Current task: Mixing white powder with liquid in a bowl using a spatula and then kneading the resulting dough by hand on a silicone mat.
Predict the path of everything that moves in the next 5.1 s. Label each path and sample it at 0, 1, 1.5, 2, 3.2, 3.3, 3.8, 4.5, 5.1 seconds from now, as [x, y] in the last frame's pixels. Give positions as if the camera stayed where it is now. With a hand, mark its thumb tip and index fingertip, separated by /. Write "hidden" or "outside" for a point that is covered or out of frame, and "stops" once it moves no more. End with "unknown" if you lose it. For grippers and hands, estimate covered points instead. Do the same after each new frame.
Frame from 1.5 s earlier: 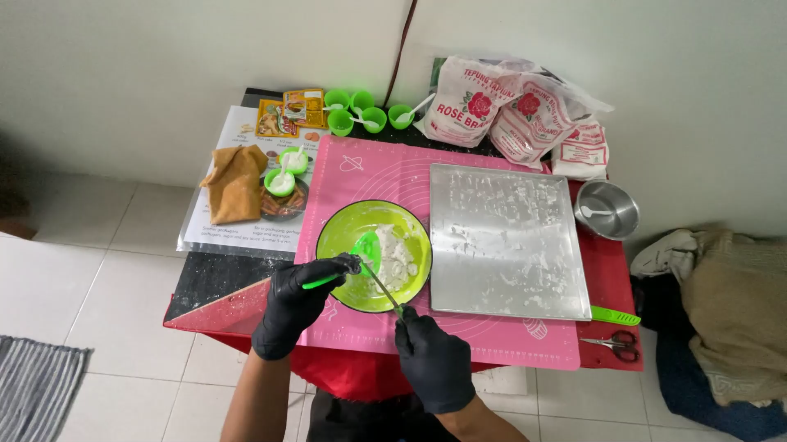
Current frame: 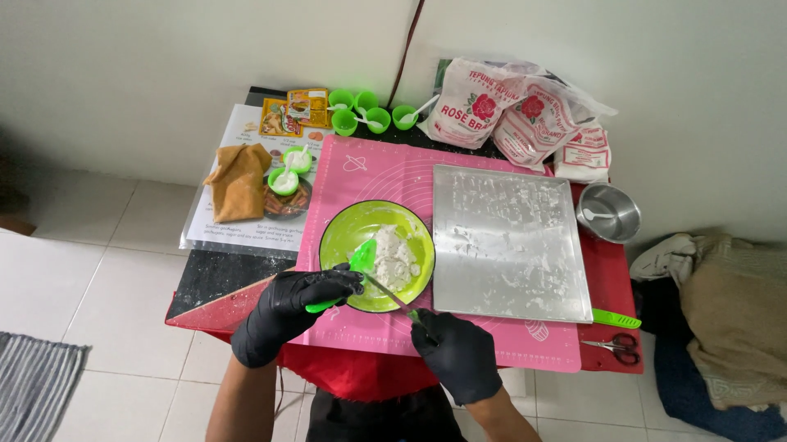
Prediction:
green plastic spatula: [350, 273] [334, 224] [333, 247] [339, 259] [338, 263] [337, 264] [333, 261] [338, 268] [355, 276]
knife with pale green handle: [396, 300] [415, 282] [403, 285] [394, 289] [401, 287] [401, 287] [408, 288] [409, 280] [405, 281]
left hand: [341, 299]/[350, 289] [312, 203]/[319, 193] [309, 268]/[312, 260] [323, 281]/[324, 271] [316, 278]/[321, 268] [317, 279]/[321, 268] [309, 279]/[313, 273] [306, 284]/[313, 274] [325, 305]/[344, 296]
right hand: [416, 327]/[420, 321] [427, 319]/[433, 299] [413, 325]/[423, 302] [401, 324]/[412, 303] [411, 316]/[418, 298] [411, 314]/[420, 306] [421, 321]/[429, 301] [420, 310]/[427, 295] [420, 316]/[424, 290]

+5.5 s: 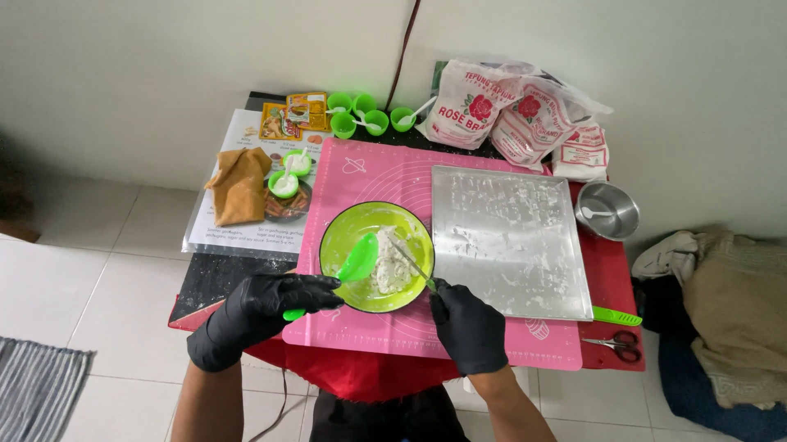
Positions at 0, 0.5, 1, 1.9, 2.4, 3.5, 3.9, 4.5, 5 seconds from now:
green plastic spatula: [343, 275] [331, 241] [321, 229] [333, 208] [344, 205] [370, 236] [375, 230] [329, 212] [308, 236]
knife with pale green handle: [418, 269] [412, 269] [417, 270] [418, 270] [425, 270] [410, 280] [405, 281] [416, 284] [435, 286]
left hand: [307, 298]/[335, 300] [318, 274]/[322, 256] [307, 249]/[305, 244] [311, 192]/[307, 172] [320, 174]/[327, 159] [372, 236]/[365, 212] [376, 232]/[369, 209] [280, 186]/[303, 168] [247, 220]/[256, 215]
right hand: [434, 297]/[438, 284] [431, 288]/[431, 268] [445, 284]/[441, 290] [449, 290]/[451, 275] [452, 292]/[452, 273] [413, 296]/[421, 280] [421, 302]/[420, 291] [442, 316]/[446, 294] [453, 314]/[464, 289]

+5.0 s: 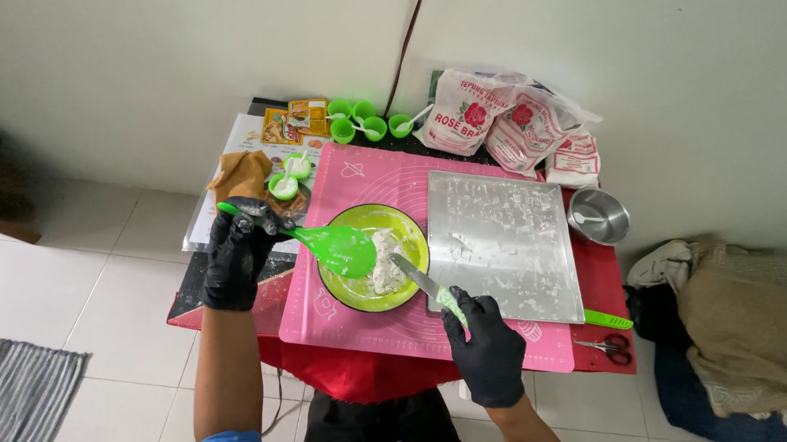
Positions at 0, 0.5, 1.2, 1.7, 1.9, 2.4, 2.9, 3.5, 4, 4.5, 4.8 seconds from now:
green plastic spatula: [307, 236] [309, 230] [303, 226] [350, 268] [351, 265] [331, 238] [313, 223] [341, 203] [357, 198] [348, 194] [347, 192]
knife with pale green handle: [430, 287] [424, 289] [431, 266] [399, 276] [396, 274] [424, 276] [420, 273] [599, 259] [593, 281] [520, 269] [520, 269]
left hand: [249, 219]/[258, 214] [247, 212]/[258, 209] [241, 217]/[246, 204] [322, 287]/[314, 266] [331, 289]/[320, 272] [303, 252]/[294, 230] [276, 236]/[271, 218] [305, 164]/[313, 160] [326, 150]/[329, 149] [316, 161]/[321, 164] [319, 160]/[320, 157]
right hand: [448, 314]/[458, 290] [431, 326]/[445, 302] [439, 310]/[447, 284] [407, 309]/[408, 282] [406, 311]/[406, 286] [431, 322]/[432, 291] [436, 319]/[441, 296] [595, 301]/[610, 284] [599, 313]/[614, 307] [591, 309]/[606, 299] [511, 276]/[509, 258]

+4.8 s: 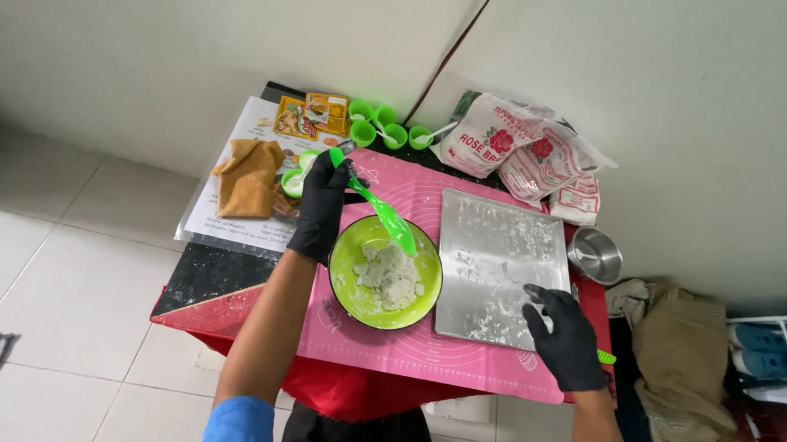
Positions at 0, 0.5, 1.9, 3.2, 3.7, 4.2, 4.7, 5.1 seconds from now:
green plastic spatula: [375, 203] [387, 217] [390, 198] [401, 190] [413, 194] stops
left hand: [347, 164]/[349, 161] [366, 168]/[363, 166] [357, 229]/[344, 236] [366, 226]/[356, 225] stops
right hand: [528, 308]/[528, 289] [375, 202]/[378, 200] [369, 188]/[388, 172] [405, 220]/[406, 206] [401, 273]/[395, 252] [393, 272]/[399, 255] [397, 277]/[401, 243] [394, 307]/[383, 253]

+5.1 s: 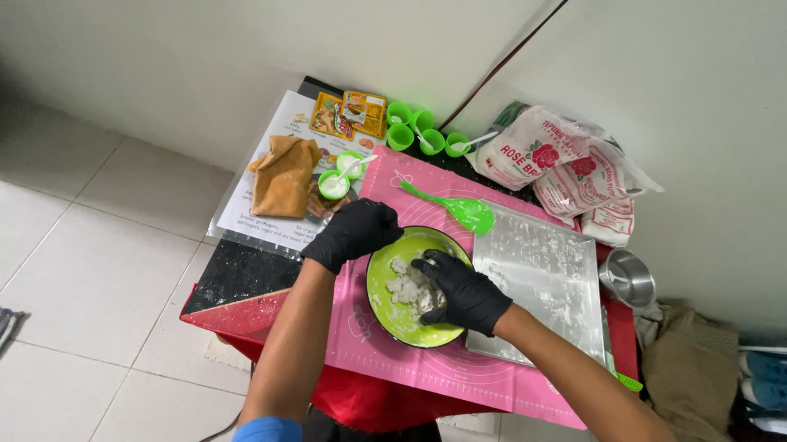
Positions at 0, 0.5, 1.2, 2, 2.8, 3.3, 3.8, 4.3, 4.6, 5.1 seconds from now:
right hand: [423, 320]/[415, 264] [421, 311]/[421, 273] [419, 287]/[416, 270] [394, 313]/[389, 266] [394, 297]/[403, 296] [383, 308]/[380, 291] [418, 320]/[406, 314] [422, 312]/[426, 264] [397, 304]/[417, 265] [413, 299]/[414, 274]

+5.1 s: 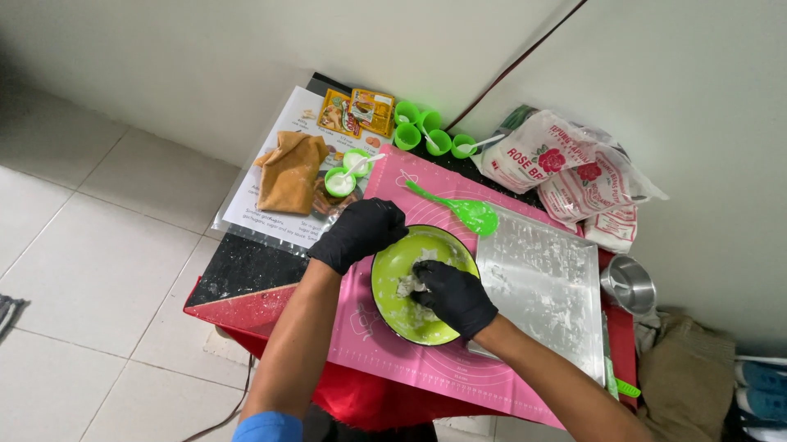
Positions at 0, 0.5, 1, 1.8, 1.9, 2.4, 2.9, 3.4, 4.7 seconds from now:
right hand: [415, 298]/[417, 274] [428, 283]/[425, 270] [437, 298]/[432, 273] [482, 226]/[435, 245] [478, 227]/[433, 245] [423, 288]/[425, 266] [424, 297]/[432, 275] [421, 293]/[427, 263] [415, 304]/[408, 274]

